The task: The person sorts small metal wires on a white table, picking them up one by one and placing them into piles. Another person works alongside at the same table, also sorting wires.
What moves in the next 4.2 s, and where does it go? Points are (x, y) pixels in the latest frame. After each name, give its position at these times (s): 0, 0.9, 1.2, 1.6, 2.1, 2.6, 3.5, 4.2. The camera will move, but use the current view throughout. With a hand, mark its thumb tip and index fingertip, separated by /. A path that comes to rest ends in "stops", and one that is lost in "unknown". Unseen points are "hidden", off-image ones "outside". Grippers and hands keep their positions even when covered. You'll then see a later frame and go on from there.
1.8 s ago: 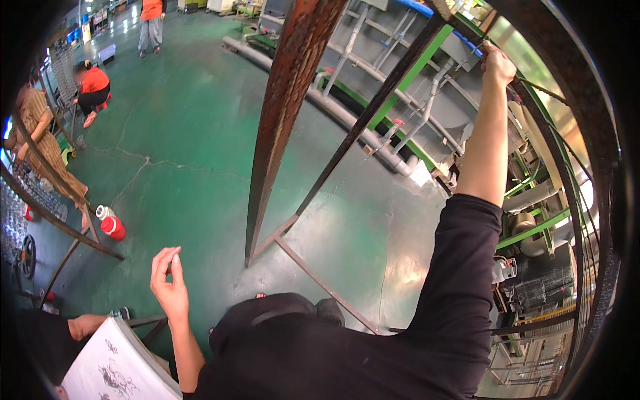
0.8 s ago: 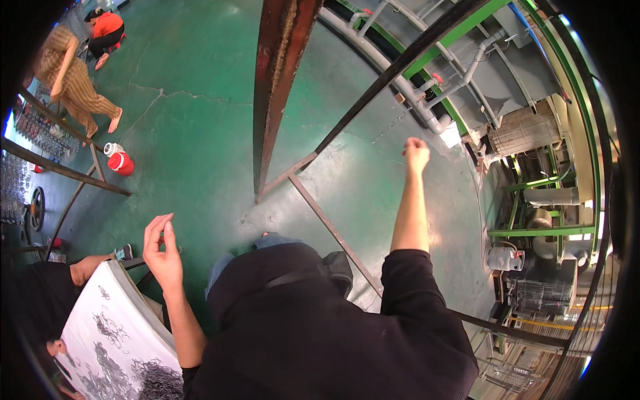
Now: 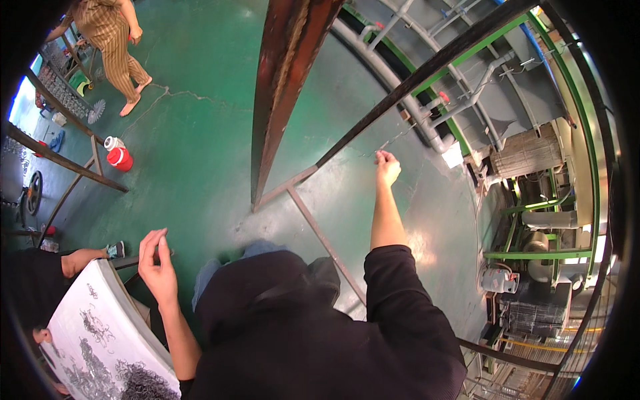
dark wire S-hook: hidden (388, 180) (357, 195) (324, 209) (307, 212) (288, 210) (280, 215) hidden
left hand: (160, 239)/(163, 231) (215, 238)/(217, 231) (288, 238)/(286, 221) (319, 220)/(316, 197) (307, 223)/(306, 211) (290, 221)/(289, 209) (282, 225)/(281, 214) unknown
right hand: (378, 153)/(380, 153) (392, 178)/(393, 179) (362, 194)/(365, 195) (332, 209)/(333, 207) (495, 100)/(496, 95) (540, 50)/(538, 52) (493, 75)/(493, 75) (443, 115)/(450, 110)

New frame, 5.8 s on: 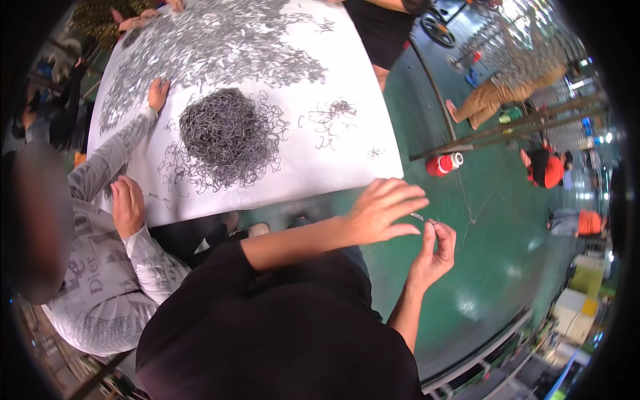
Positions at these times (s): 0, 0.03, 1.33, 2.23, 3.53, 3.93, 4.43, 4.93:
short chain of metal hooks and clips: (420, 217) (416, 208) (346, 75) (282, 103) (354, 73) (368, 57) (355, 75) (349, 79)
dark wire S-hook: hidden hidden hidden (319, 126) (358, 63) (373, 49) (357, 67) hidden
small silver metal clip: hidden hidden hidden hidden hidden (316, 81) (326, 64) (347, 63)
left hand: (412, 229)/(422, 203) (402, 214)/(410, 187) (340, 66)/(335, 66) (281, 100)/(276, 99) (354, 81)/(349, 68) (314, 82)/(311, 78) (325, 70)/(321, 72) (345, 66)/(342, 63)
right hand: (428, 225)/(429, 227) (426, 216)/(428, 217) (349, 78)/(355, 78) (325, 129)/(328, 129) (361, 69)/(361, 69) (372, 57)/(375, 57) (359, 72)/(362, 71) (350, 78)/(353, 74)

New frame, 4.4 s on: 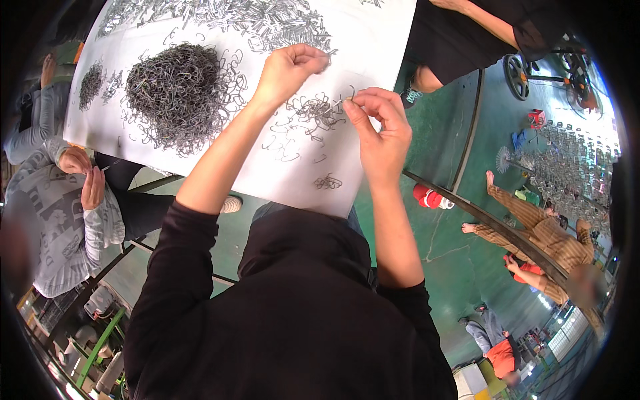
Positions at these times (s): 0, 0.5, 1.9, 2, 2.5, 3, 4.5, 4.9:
short chain of metal hooks and clips: (338, 104) (318, 113) (240, 115) (238, 118) (231, 119) (261, 115) (313, 87) (359, 74)
dark wire S-hook: hidden hidden hidden hidden hidden (315, 120) (336, 75) (390, 64)
small silver metal clip: (331, 54) (325, 88) hidden hidden hidden hidden hidden hidden
left hand: (322, 63)/(320, 60) (317, 94)/(319, 84) (235, 101)/(235, 90) (233, 105)/(232, 94) (227, 110)/(227, 101) (257, 109)/(257, 99) (301, 84)/(299, 63) (334, 56)/(333, 51)
right hand: (346, 103)/(353, 102) (321, 110)/(332, 104) (316, 130)/(315, 123) (316, 116)/(314, 107) (310, 111)/(309, 109) (317, 125)/(316, 122) (330, 82)/(334, 84) (381, 74)/(386, 76)

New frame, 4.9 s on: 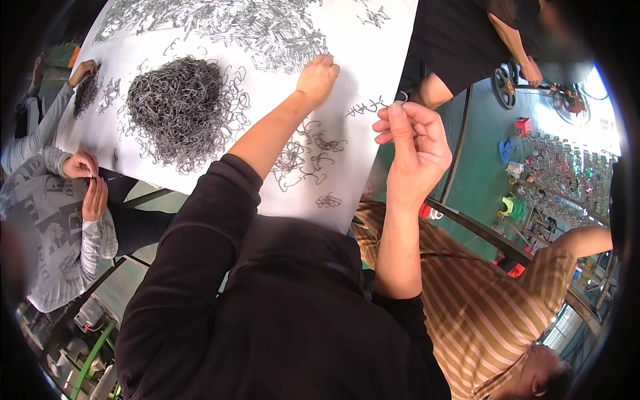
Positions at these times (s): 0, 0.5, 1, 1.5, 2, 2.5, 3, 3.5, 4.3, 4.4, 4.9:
short chain of metal hooks and clips: (372, 106) (352, 122) (334, 114) (292, 72) (317, 89) (344, 84) (386, 77) (389, 96) (392, 25) (393, 27) (340, 163)
dark wire S-hook: (401, 97) (375, 106) hidden hidden hidden hidden hidden hidden hidden hidden hidden
dark wire S-hook: hidden hidden hidden (315, 125) (352, 70) (373, 53) (425, 58) (430, 71) hidden hidden hidden
small silver metal clip: (330, 60) (348, 62) (361, 76) (302, 47) (329, 64) hidden hidden hidden hidden hidden hidden
small silver metal clip: hidden hidden hidden hidden hidden hidden (332, 66) (369, 33) (391, 2) (397, 3) hidden
left hand: (333, 75)/(333, 71) (343, 71)/(342, 63) (348, 82)/(352, 73) (293, 58)/(295, 49) (317, 76)/(322, 62) (333, 72)/(338, 41) (332, 77)/(330, 74) (365, 42)/(365, 33) (389, 2)/outside (392, 3)/outside (360, 65)/(369, 23)
right hand: (393, 107)/(396, 108) (373, 114)/(374, 115) (352, 102)/(356, 101) (316, 121)/(322, 120) (356, 76)/(352, 73) (370, 66)/(373, 63) (411, 69)/(420, 68) (414, 85)/(427, 83) (399, 60)/(415, 71) (401, 63)/(418, 74) (389, 126)/(407, 114)

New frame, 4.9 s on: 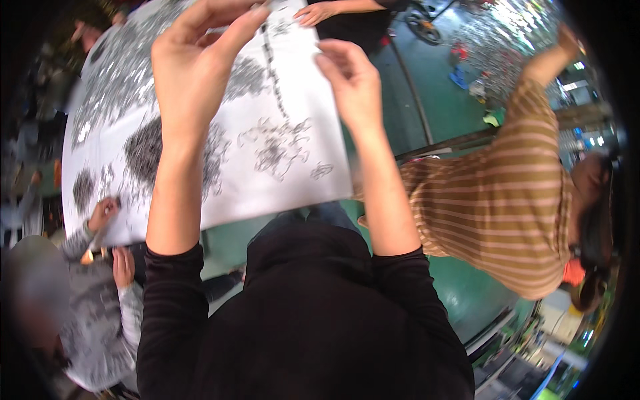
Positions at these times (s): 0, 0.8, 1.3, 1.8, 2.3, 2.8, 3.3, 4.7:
short chain of metal hooks and clips: (273, 72) (232, 258) (278, 244) (298, 238) (294, 241) (285, 235) (297, 219) (283, 247)
dark wire S-hook: hidden hidden (299, 138) (305, 188) (302, 239) hidden hidden hidden
small silver metal clip: hidden hidden hidden hidden hidden hidden (267, 77) (283, 237)
left hand: (248, 19)/(245, 6) (221, 278)/(204, 277) (276, 259)/(271, 255) (290, 246)/(290, 242) (288, 243)/(283, 228) (261, 164)/(259, 156) (266, 92)/(268, 89) (279, 243)/(279, 237)
right hand: (312, 68)/(317, 54) (296, 134)/(295, 133) (298, 137)/(302, 137) (308, 186)/(306, 185) (305, 237)/(304, 237) (300, 249)/(300, 245) (302, 242)/(304, 235) (286, 246)/(290, 243)

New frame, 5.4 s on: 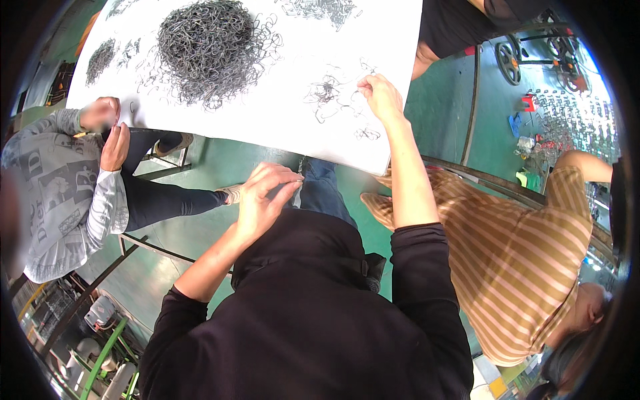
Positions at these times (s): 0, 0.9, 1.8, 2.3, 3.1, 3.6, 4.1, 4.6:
short chain of metal hooks and clips: (301, 170) (309, 189) (320, 183) (329, 172) (303, 188) (305, 185) (299, 165) (305, 166)
dark wire S-hook: (357, 91) (316, 195) hidden hidden hidden hidden hidden hidden
dark wire S-hook: hidden hidden hidden hidden hidden hidden (361, 72) (362, 117)
small silver metal clip: hidden hidden hidden (332, 26) (311, 167) (304, 182) hidden hidden
left hand: (295, 184)/(295, 179) (298, 193)/(302, 188) (306, 173)/(310, 162) (335, 34)/(327, 30) (308, 172)/(307, 165) (297, 186)/(299, 179) (302, 184)/(300, 178) (307, 181)/(306, 174)
right hand: (362, 89)/(363, 87) (318, 192)/(320, 192) (325, 196)/(330, 193) (329, 199)/(335, 194) (307, 190)/(312, 191) (308, 186)/(316, 181) (364, 73)/(363, 70) (369, 115)/(366, 114)

